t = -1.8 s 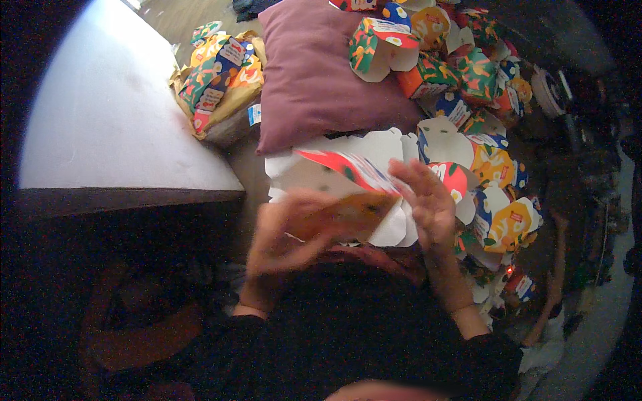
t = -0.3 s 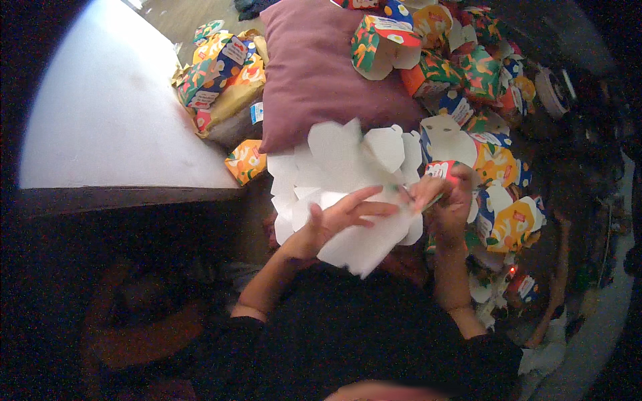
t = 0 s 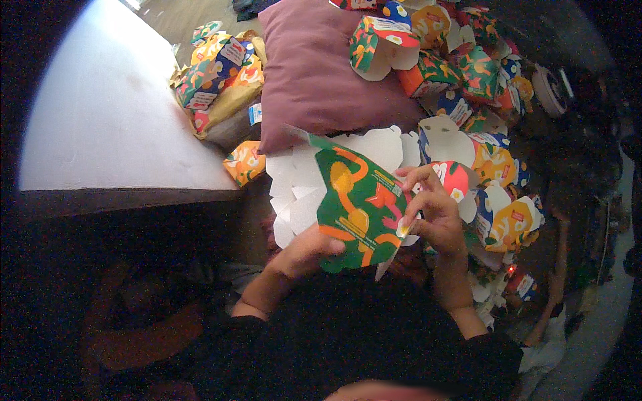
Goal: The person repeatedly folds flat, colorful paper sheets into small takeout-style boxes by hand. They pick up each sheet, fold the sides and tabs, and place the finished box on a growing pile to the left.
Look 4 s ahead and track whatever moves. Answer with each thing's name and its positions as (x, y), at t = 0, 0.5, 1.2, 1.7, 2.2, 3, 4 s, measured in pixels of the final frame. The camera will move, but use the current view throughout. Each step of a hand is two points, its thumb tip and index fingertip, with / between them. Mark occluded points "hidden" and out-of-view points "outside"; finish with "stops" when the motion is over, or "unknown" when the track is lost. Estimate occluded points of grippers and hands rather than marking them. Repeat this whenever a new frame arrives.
colorful paper takeout box: (359, 206) (326, 174) (356, 142) (386, 84) (358, 162) (363, 146) (336, 133)
left hand: (344, 236)/(369, 213) (357, 225)/(363, 198) (353, 132)/(344, 96) (355, 89)/(386, 67) (355, 149)/(363, 131) (376, 169)/(388, 148) (368, 177)/(366, 145)
right hand: (404, 239)/(407, 221) (396, 222)/(404, 216) (387, 166)/(405, 95) (416, 68)/(404, 55) (402, 135)/(391, 110) (393, 179)/(393, 123) (386, 167)/(398, 155)

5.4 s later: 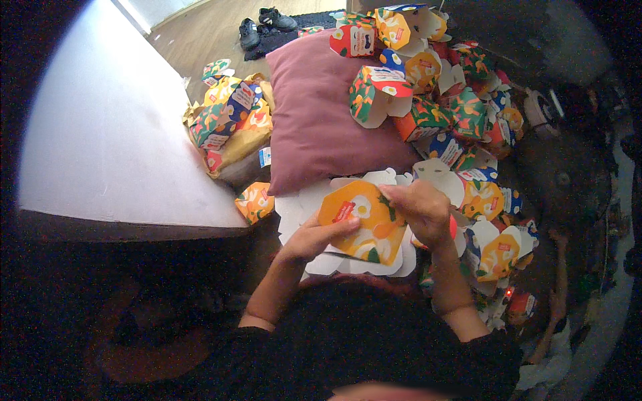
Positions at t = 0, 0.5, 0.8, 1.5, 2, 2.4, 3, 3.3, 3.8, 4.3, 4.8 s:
colorful paper takeout box: (363, 223) (362, 229) (368, 225) (198, 108) stops
colorful paper takeout box: hidden hidden hidden (359, 228) (358, 227) (355, 219) (340, 179) (334, 184) (363, 228) (379, 230) (366, 253)
left hand: (360, 222)/(361, 206) (361, 232)/(361, 201) (372, 250)/(376, 209) (357, 256)/(357, 218) (357, 261)/(358, 224) (360, 243)/(356, 214) (351, 256)/(367, 227) (352, 250)/(363, 226) (360, 249)/(361, 213) (371, 266)/(373, 209) (361, 250)/(371, 231)
right hand: (396, 205)/(387, 192) (394, 220)/(386, 198) (391, 231)/(390, 206) (383, 233)/(399, 211) (390, 236)/(382, 223) (393, 227)/(396, 214) (372, 243)/(381, 233) (374, 246)/(386, 237) (387, 240)/(395, 193) (405, 203)/(398, 184) (405, 232)/(393, 223)

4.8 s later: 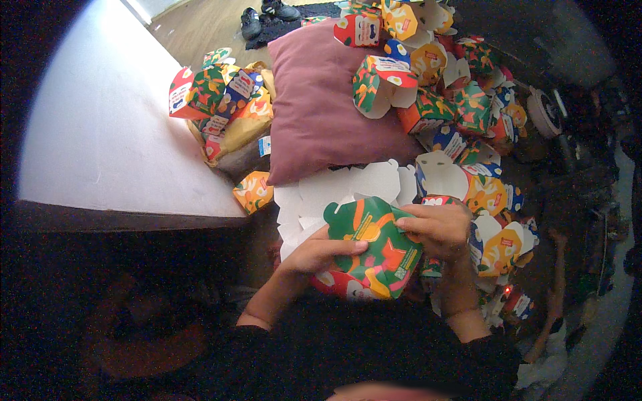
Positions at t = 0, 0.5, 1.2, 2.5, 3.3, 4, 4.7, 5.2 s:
colorful paper takeout box: (369, 246) (369, 247) (335, 236) (352, 228) (354, 226) (384, 214) (376, 254) (370, 246)
left hand: (364, 242)/(374, 223) (367, 253)/(371, 208) (366, 230)/(377, 213) (304, 199)/(364, 194) (353, 220)/(352, 190) (369, 248)/(364, 188) (368, 229)/(371, 217) (367, 228)/(363, 215)
right hand: (409, 224)/(398, 215) (401, 226)/(393, 208) (377, 266)/(366, 247) (380, 243)/(388, 233) (379, 237)/(391, 200) (412, 187)/(405, 171) (410, 244)/(398, 234) (404, 238)/(396, 221)

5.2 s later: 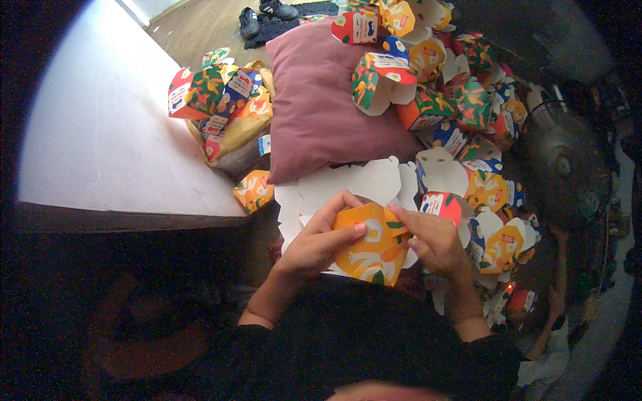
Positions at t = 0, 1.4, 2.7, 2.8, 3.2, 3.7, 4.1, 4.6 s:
colorful paper takeout box: (371, 244) (252, 81) stops
colorful paper takeout box: hidden (364, 222) (342, 222) (349, 214) (350, 197) (372, 245) (379, 240) (372, 254)
left hand: (367, 225)/(363, 213) (358, 242)/(360, 218) (310, 205)/(359, 200) (341, 216)/(362, 208) (359, 236)/(370, 222) (372, 251)/(382, 226) (388, 264)/(386, 228) (372, 257)/(380, 234)
right hand: (404, 235)/(396, 218) (422, 234)/(421, 222) (386, 259)/(385, 243) (383, 257)/(384, 241) (386, 237)/(402, 228) (399, 231)/(390, 202) (415, 209)/(412, 190) (408, 243)/(400, 227)

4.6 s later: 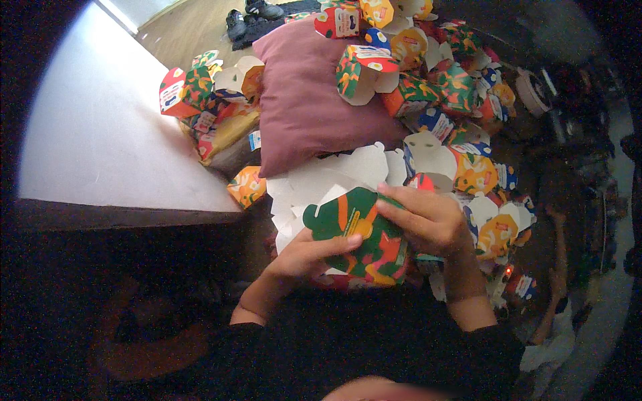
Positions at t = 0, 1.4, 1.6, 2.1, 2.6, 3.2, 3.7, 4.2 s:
colorful paper takeout box: (359, 234) (333, 183) (335, 186) (350, 199) (351, 217) (364, 219) (359, 231) (192, 146)
left hand: (358, 235)/(367, 215) (354, 223)/(356, 206) (342, 212)/(348, 210) (345, 225)/(352, 196) (346, 225)/(355, 209) (358, 212)/(363, 199) (355, 220)/(354, 206) (213, 185)/(168, 190)
right hand: (395, 221)/(385, 205) (370, 215)/(378, 205) (376, 215)/(384, 210) (383, 239)/(396, 163) (380, 220)/(372, 191) (395, 202)/(387, 191) (386, 220)/(377, 201) (377, 209)/(397, 184)

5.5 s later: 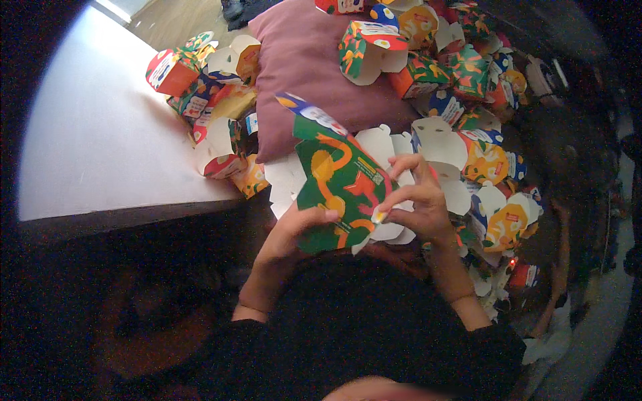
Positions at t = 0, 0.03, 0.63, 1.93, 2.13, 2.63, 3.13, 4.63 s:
colorful paper takeout box: (336, 180) (337, 180) (344, 192) (354, 211) (352, 210) (326, 181) (333, 181) (343, 184)
left hand: (317, 194)/(343, 185) (330, 203)/(349, 190) (348, 216)/(336, 172) (363, 226)/(366, 194) (367, 234)/(361, 173) (341, 209)/(351, 186) (350, 221)/(354, 199) (338, 195)/(349, 184)
right hand: (376, 221)/(378, 208) (377, 218)/(382, 204) (379, 222)/(389, 189) (402, 202)/(392, 187) (398, 202)/(393, 179) (381, 227)/(374, 204) (376, 214)/(382, 201) (384, 212)/(392, 208)

